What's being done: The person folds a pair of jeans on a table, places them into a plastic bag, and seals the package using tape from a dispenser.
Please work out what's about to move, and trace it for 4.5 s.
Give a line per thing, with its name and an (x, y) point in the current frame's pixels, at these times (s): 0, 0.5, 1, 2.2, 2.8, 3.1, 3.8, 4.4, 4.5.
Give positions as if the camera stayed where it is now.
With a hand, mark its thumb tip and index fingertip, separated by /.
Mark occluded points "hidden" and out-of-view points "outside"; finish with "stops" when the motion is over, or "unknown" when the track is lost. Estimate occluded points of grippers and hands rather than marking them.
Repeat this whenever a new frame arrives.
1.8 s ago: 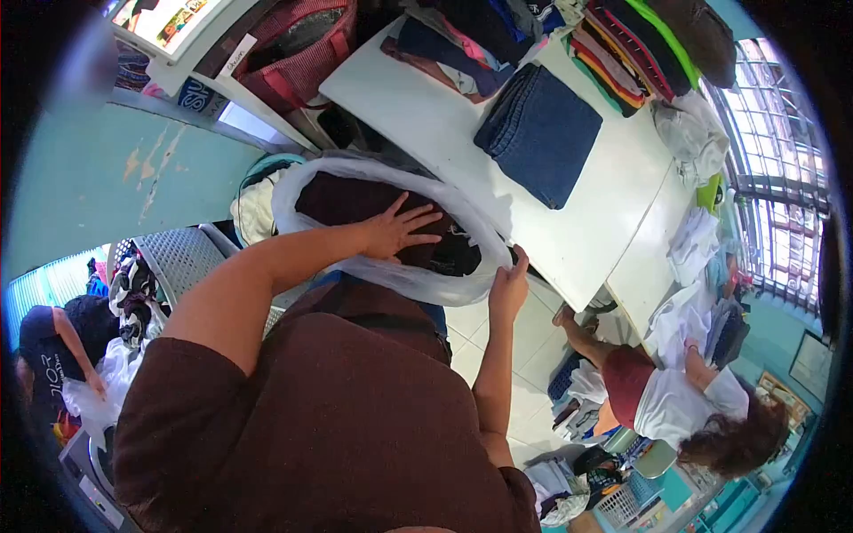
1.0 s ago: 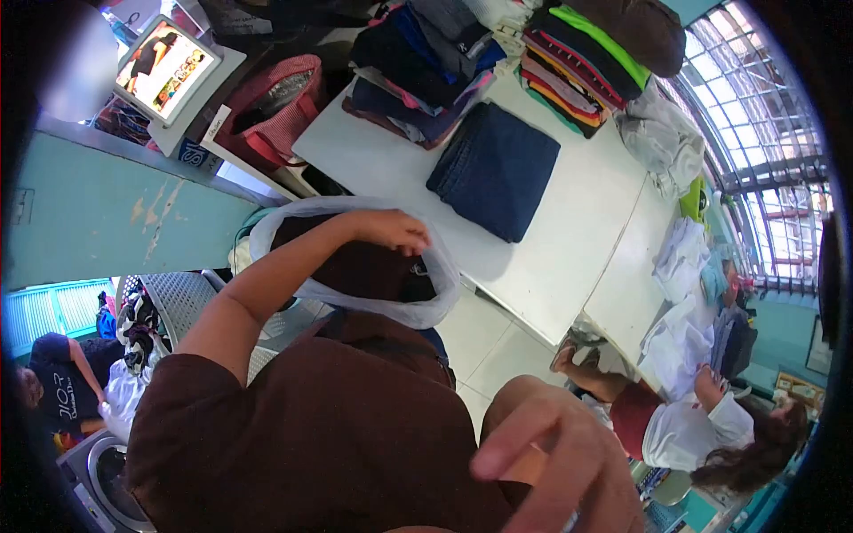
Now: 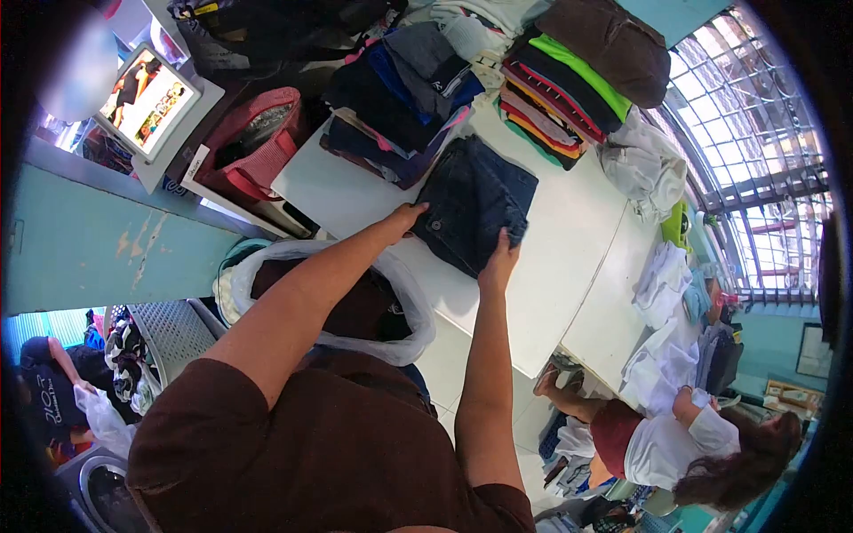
dark blue jeans: (475, 204) (473, 240) (469, 238) (476, 237) (473, 244) (518, 273) (513, 273) (495, 260) (495, 259)
left hand: (427, 202)/(423, 210) (443, 219)/(439, 238) (424, 221)/(431, 236) (438, 236)/(423, 224) (463, 256)/(469, 234) (437, 246)/(430, 237) (462, 254)/(455, 238) (413, 257)/(439, 250) (417, 249)/(448, 249)
right hand: (505, 229)/(508, 221) (434, 281)/(456, 252) (449, 263)/(466, 248) (478, 241)/(515, 235) (503, 242)/(518, 222) (605, 302)/(607, 284) (474, 313)/(492, 293) (524, 329)/(530, 309) (514, 335)/(520, 311)

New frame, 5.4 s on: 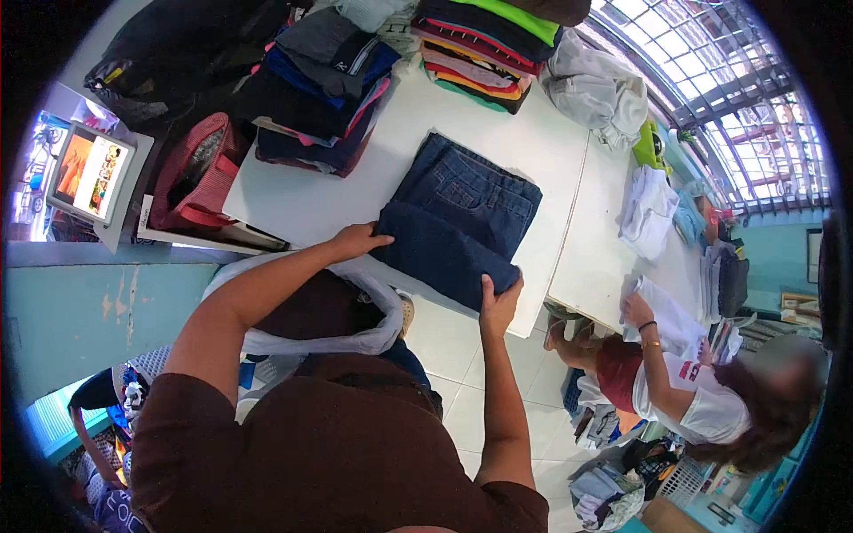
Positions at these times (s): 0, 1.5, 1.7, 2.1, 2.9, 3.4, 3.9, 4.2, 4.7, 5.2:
dark blue jeans: (457, 223) (433, 264) (434, 261) (446, 252) (344, 274) (310, 314) (299, 314) (308, 313) (300, 321) (311, 321)
clear plastic bag: (309, 304) (309, 304) (309, 304) (309, 304) (309, 304) (309, 304) (316, 308) (320, 314) (327, 317) (327, 317)
left hand: (393, 236)/(380, 222) (374, 250)/(378, 251) (384, 235)/(382, 249) (405, 215)/(393, 219) (261, 241)/(282, 243) (252, 296)/(246, 294) (336, 365)/(356, 321) (332, 375)/(366, 364) (319, 341)/(324, 306) (261, 316)/(248, 298)
right hand: (489, 274)/(517, 268) (502, 292)/(487, 290) (490, 298)/(489, 285) (500, 280)/(494, 275) (443, 290)/(444, 279) (363, 320)/(375, 306) (398, 321)/(395, 323) (384, 337)/(389, 345) (392, 342)/(400, 339) (354, 343)/(387, 338)

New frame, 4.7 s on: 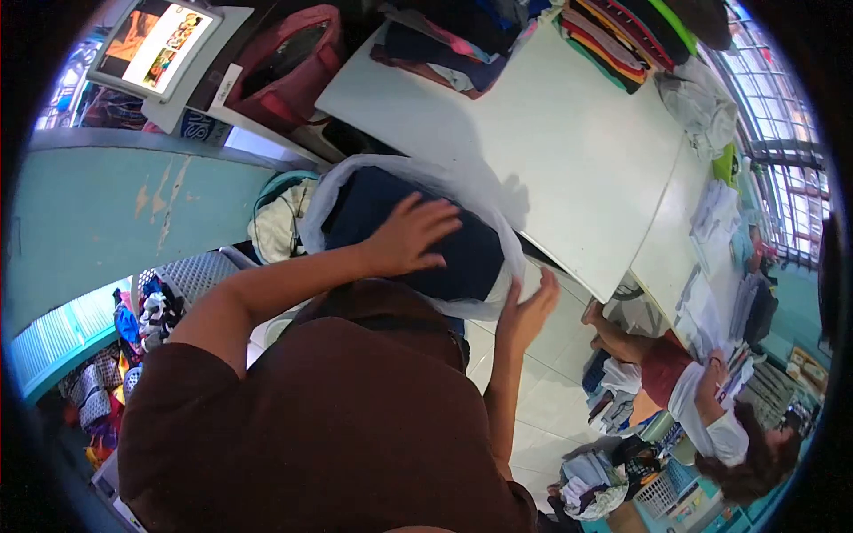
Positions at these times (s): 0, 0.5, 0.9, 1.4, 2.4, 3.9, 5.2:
dark blue jeans: (407, 237) (412, 240) (409, 245) (429, 249) (418, 234) (428, 225) (428, 225)
clear plastic bag: (411, 236) (411, 236) (411, 236) (411, 236) (411, 239) (437, 198) (425, 233)
left hand: (438, 261)/(455, 224) (363, 224)/(342, 201) (367, 212)/(343, 196) (388, 232)/(362, 204) (451, 305)/(485, 304) (313, 129)/(319, 118) (276, 198)/(272, 192)
right hand: (535, 275)/(545, 274) (466, 272)/(490, 273) (473, 268)/(477, 269) (493, 273)/(503, 265) (507, 291)/(504, 299) (539, 202)/(544, 198) (567, 272)/(573, 262)

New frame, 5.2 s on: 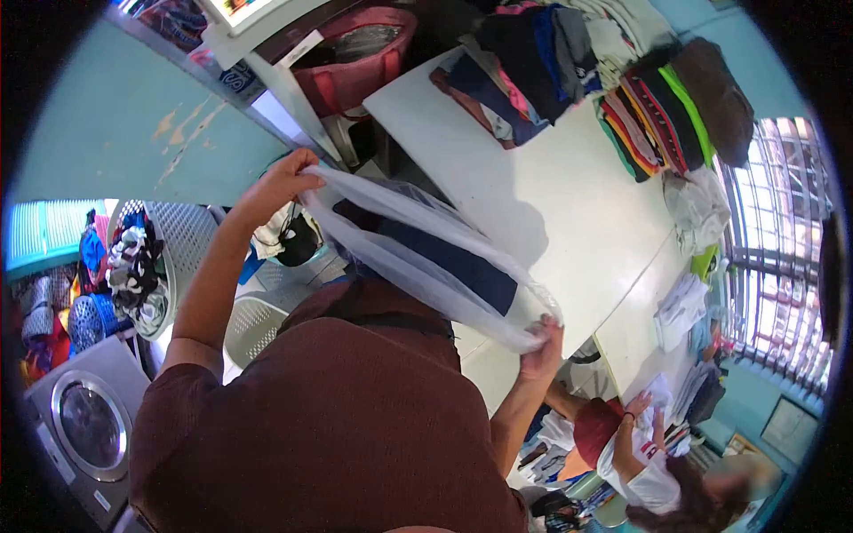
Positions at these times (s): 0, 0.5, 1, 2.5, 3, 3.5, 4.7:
clear plastic bag: (426, 256) (473, 274) (457, 250) (463, 234) (443, 253) (444, 260) (406, 244)
left hand: (318, 178)/(314, 171) (249, 97)/(246, 87) (321, 134)/(318, 122) (489, 231)/(509, 182) (434, 255)/(421, 253) (443, 257)/(428, 265) (328, 190)/(327, 195)
right hand: (548, 323)/(554, 315) (634, 363)/(651, 361) (640, 459)/(646, 426) (462, 255)/(469, 236) (502, 297)/(502, 289) (551, 273)/(582, 250) (448, 267)/(453, 269)

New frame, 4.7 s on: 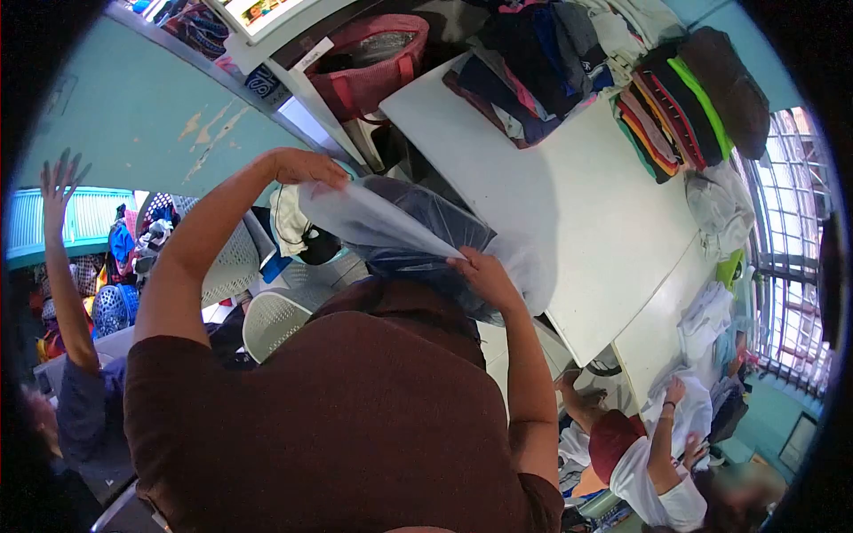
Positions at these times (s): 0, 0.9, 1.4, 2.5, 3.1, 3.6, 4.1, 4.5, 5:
clear plastic bag: (416, 240) (434, 244) (436, 244) (416, 236) (415, 238) (432, 232) (439, 240) stops
left hand: (340, 185)/(340, 190) (436, 261)/(422, 251) (439, 256)/(423, 251) (335, 195)/(336, 202) (429, 252)/(435, 230) (435, 258)/(432, 243) stops
right hand: (454, 261)/(460, 265) (502, 306)/(512, 289) (519, 300)/(523, 304) (439, 247)/(443, 255) (443, 237)/(445, 248) (441, 253)/(452, 238) (520, 290)/(522, 286) (557, 285)/(554, 278) (448, 258)/(453, 258)

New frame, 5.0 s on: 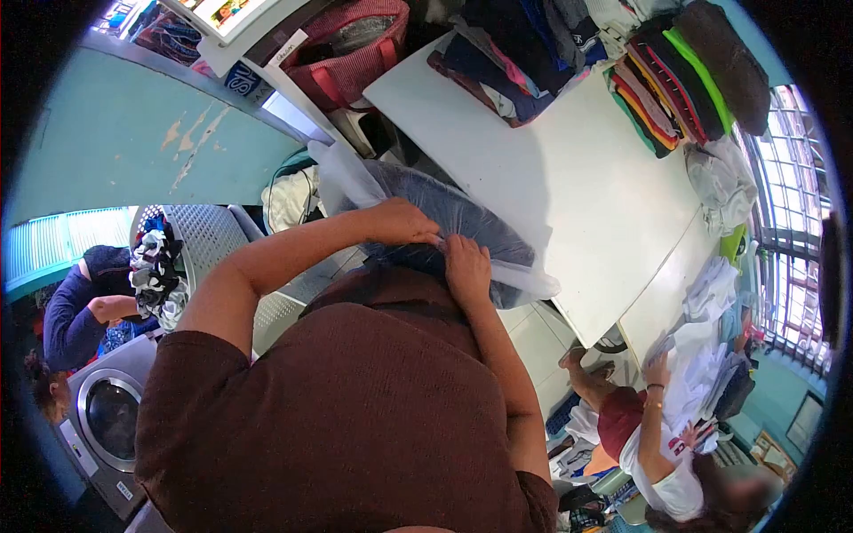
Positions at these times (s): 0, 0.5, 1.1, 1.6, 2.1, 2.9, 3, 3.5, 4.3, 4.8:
clear plastic bag: (432, 227) (421, 225) (431, 226) (429, 223) (433, 230) (433, 232) (432, 231) (454, 235) (419, 236) (403, 230)
left hand: (433, 243)/(422, 235) (322, 176)/(316, 177) (428, 243)/(427, 232) (428, 251)/(430, 240) (431, 247)/(427, 240) (432, 246)/(427, 240) (433, 246)/(427, 240) (437, 246)/(429, 240) (391, 237)/(386, 238) (380, 234)/(375, 233)
right hand: (444, 247)/(450, 246) (447, 242)/(452, 245) (445, 248)/(452, 244) (445, 248)/(450, 248) (530, 281)/(533, 279) (522, 282)/(524, 283) (521, 282)/(523, 288) (699, 352)/(698, 334) (797, 335)/(798, 330) (733, 272)/(739, 275)

